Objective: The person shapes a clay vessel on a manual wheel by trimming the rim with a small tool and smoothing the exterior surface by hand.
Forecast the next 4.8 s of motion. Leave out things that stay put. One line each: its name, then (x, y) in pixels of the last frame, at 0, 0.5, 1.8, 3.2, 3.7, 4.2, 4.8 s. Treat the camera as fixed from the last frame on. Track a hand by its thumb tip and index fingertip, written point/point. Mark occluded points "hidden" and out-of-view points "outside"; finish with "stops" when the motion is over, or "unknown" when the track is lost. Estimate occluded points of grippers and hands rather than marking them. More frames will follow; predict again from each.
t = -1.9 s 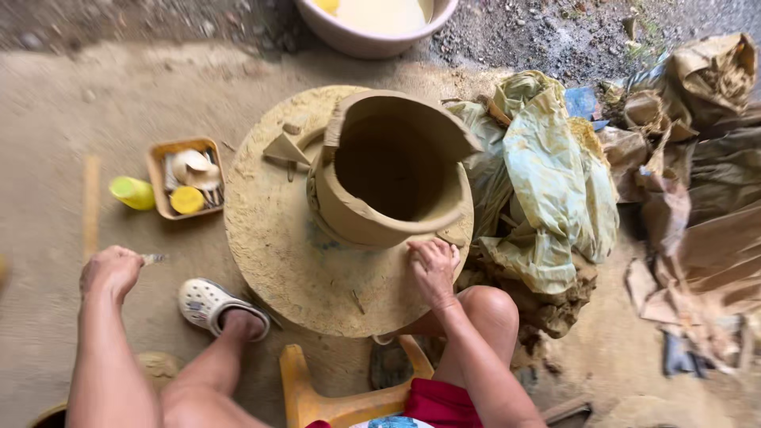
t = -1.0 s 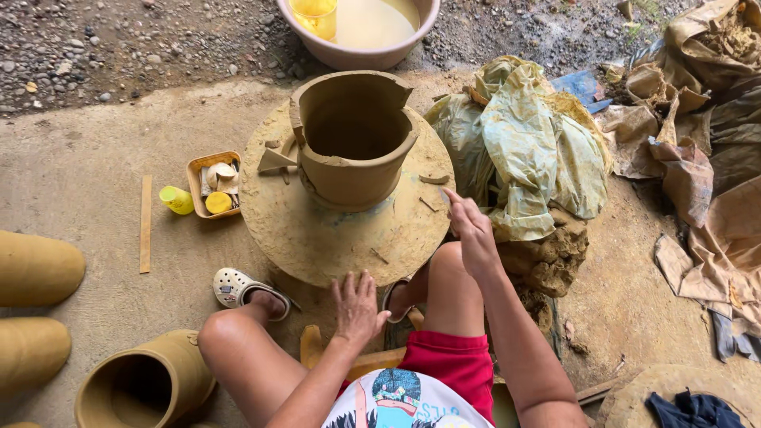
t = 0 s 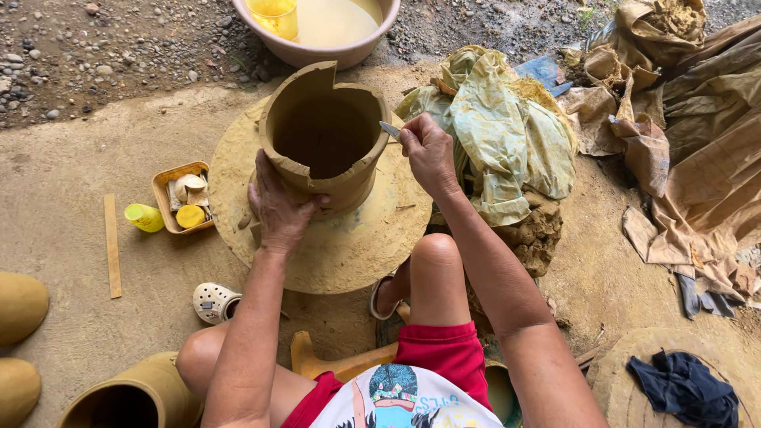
small metal trimming knife: (392, 131) (391, 122) (388, 138) (366, 175) (381, 143) (368, 163) (382, 146)
round pottery wheel: (321, 194) (319, 192) (317, 184) (311, 178) stops
left hand: (334, 199)/(260, 152) (344, 198)/(262, 159) (351, 194)/(275, 167) (357, 186)/(279, 167) stops
right hand: (404, 130)/(405, 134) (401, 125)/(403, 127) (397, 141)/(404, 148) (367, 172)/(370, 180) (389, 149)/(395, 154) (376, 167)/(383, 173) (390, 151)/(397, 158)

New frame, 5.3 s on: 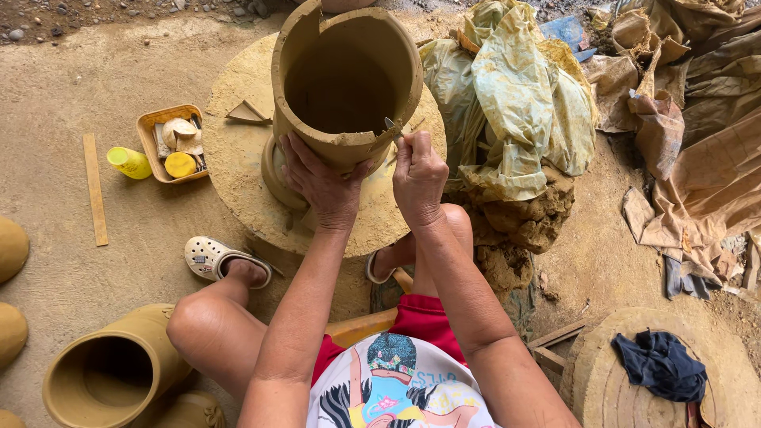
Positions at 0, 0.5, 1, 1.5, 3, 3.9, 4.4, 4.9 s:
small metal trimming knife: (394, 130) (385, 144) (378, 153) (398, 175) (409, 201) (294, 84) (292, 60) (295, 51)
clay vessel with notched rim: (344, 93) (344, 91) (342, 93) (338, 96) (328, 100) (340, 102) (348, 97) (343, 82)
round pottery wheel: (325, 144) (325, 144) (325, 144) (332, 151) (324, 155) (325, 159) (328, 157) (318, 143)
left hand: (374, 159)/(290, 135) (376, 155)/(290, 134) (377, 157)/(290, 136) (362, 167)/(281, 139) (280, 202)/(247, 188) (276, 242)/(246, 244) (247, 194)/(206, 196) (372, 146)/(292, 106)
right hand: (402, 137)/(407, 144) (388, 146)/(392, 155) (380, 153)/(384, 156) (397, 177)/(402, 188) (413, 210)/(411, 210) (306, 91)/(304, 84) (300, 65)/(304, 64) (307, 59)/(311, 56)

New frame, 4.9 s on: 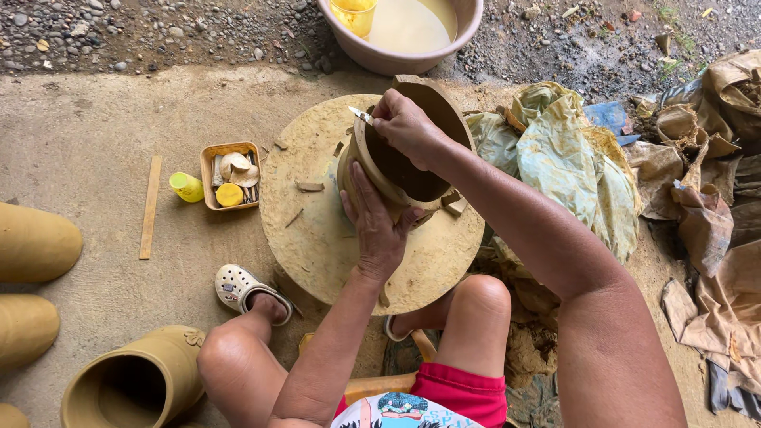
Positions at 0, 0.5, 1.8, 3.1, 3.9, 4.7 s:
small metal trimming knife: (363, 115) (380, 98) (389, 95) (365, 114) (359, 144) (360, 149)
left hand: (423, 212)/(354, 167) (421, 219)/(354, 166) (413, 203)/(352, 147) (411, 203)/(348, 149) (400, 211)/(345, 153) (387, 205)/(348, 143)
right hand: (372, 123)/(375, 120) (387, 101)/(395, 101) (394, 102)/(401, 102) (375, 115)/(382, 111) (373, 142)/(377, 134) (375, 149)/(379, 139)

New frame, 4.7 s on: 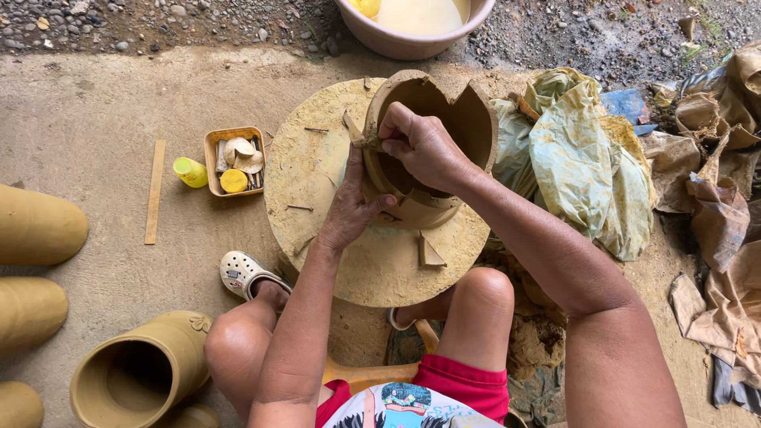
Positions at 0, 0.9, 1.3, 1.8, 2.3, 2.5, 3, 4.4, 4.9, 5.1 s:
small metal trimming knife: (370, 144) (370, 143) (372, 131) (374, 174) (370, 151) (375, 164) (391, 168) hidden (465, 142) (465, 144)
clay vessel with notched rim: (426, 149) (429, 151) (428, 152) (430, 149) (430, 150) (429, 153) (424, 153) (408, 133) (393, 133) (392, 135)
left hand: (397, 203)/(357, 136) (394, 202)/(359, 130) (396, 202)/(359, 130) (395, 200)/(359, 127) (394, 201)/(359, 127) (395, 200)/(358, 128) (357, 201)/(323, 163) (341, 266)/(314, 258) (322, 259)/(300, 253) (341, 270)/(326, 260)
right hand: (386, 144)/(390, 134) (387, 148)/(393, 138) (386, 132)/(392, 121) (386, 165)/(391, 156) (387, 150)/(393, 140) (387, 161)/(392, 153) (401, 163)/(404, 157) (463, 150)/(463, 129) (485, 137)/(484, 135) (484, 138)/(484, 136)

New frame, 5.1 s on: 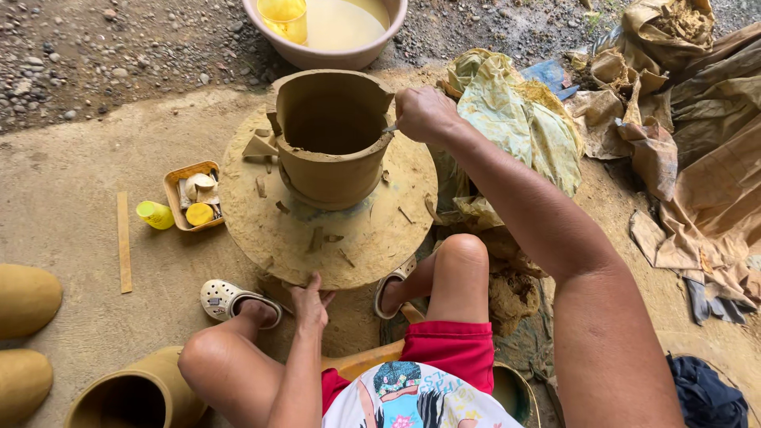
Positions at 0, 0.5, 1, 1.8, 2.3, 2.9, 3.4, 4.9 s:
small metal trimming knife: (390, 128) hidden hidden hidden (384, 147) hidden hidden (426, 104)
left hand: (317, 274)/(302, 269) (359, 280)/(343, 275) (375, 275)/(378, 284) (343, 282)/(336, 286) (369, 283)/(363, 281) (368, 281)/(362, 281) (369, 280)/(365, 282) (265, 267)/(268, 268)
right hand: (404, 119)/(404, 118) (410, 111)/(405, 116) (405, 117)/(400, 115) (394, 126)/(402, 133) (400, 135)/(397, 136) (407, 145)/(401, 142) (401, 159)/(395, 151) (431, 112)/(426, 115)

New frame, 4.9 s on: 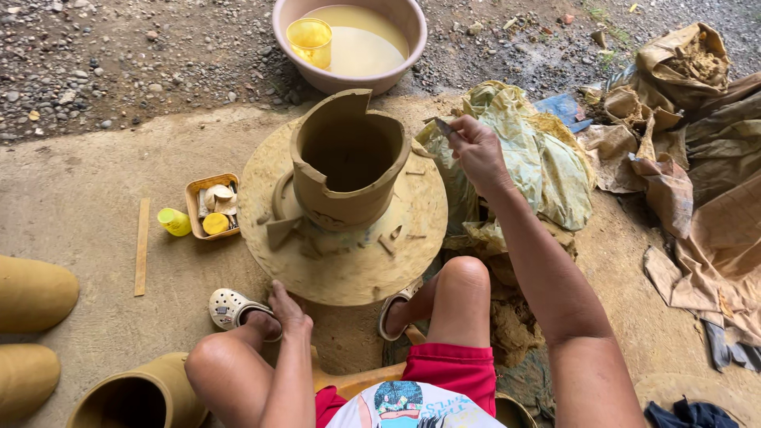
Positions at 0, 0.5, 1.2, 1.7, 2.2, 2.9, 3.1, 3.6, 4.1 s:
small metal trimming knife: (445, 127) (413, 140) (403, 141) (402, 147) (400, 153) (407, 142) (409, 139) (403, 135) (398, 150)
left hand: (278, 277)/(281, 278) (263, 266)/(260, 263) (381, 183)/(305, 178) (379, 181)/(307, 179) (379, 180)/(308, 180) (350, 200)/(292, 192) (317, 254)/(279, 241) (319, 262)/(289, 248) (315, 261)/(286, 245)
right hand: (449, 135)/(444, 137) (421, 138)/(420, 150) (410, 140)/(415, 152) (411, 145)/(416, 159) (408, 150)/(417, 163) (386, 157)/(412, 170) (413, 133)/(417, 146) (409, 130)/(419, 133) (408, 144)/(417, 151)

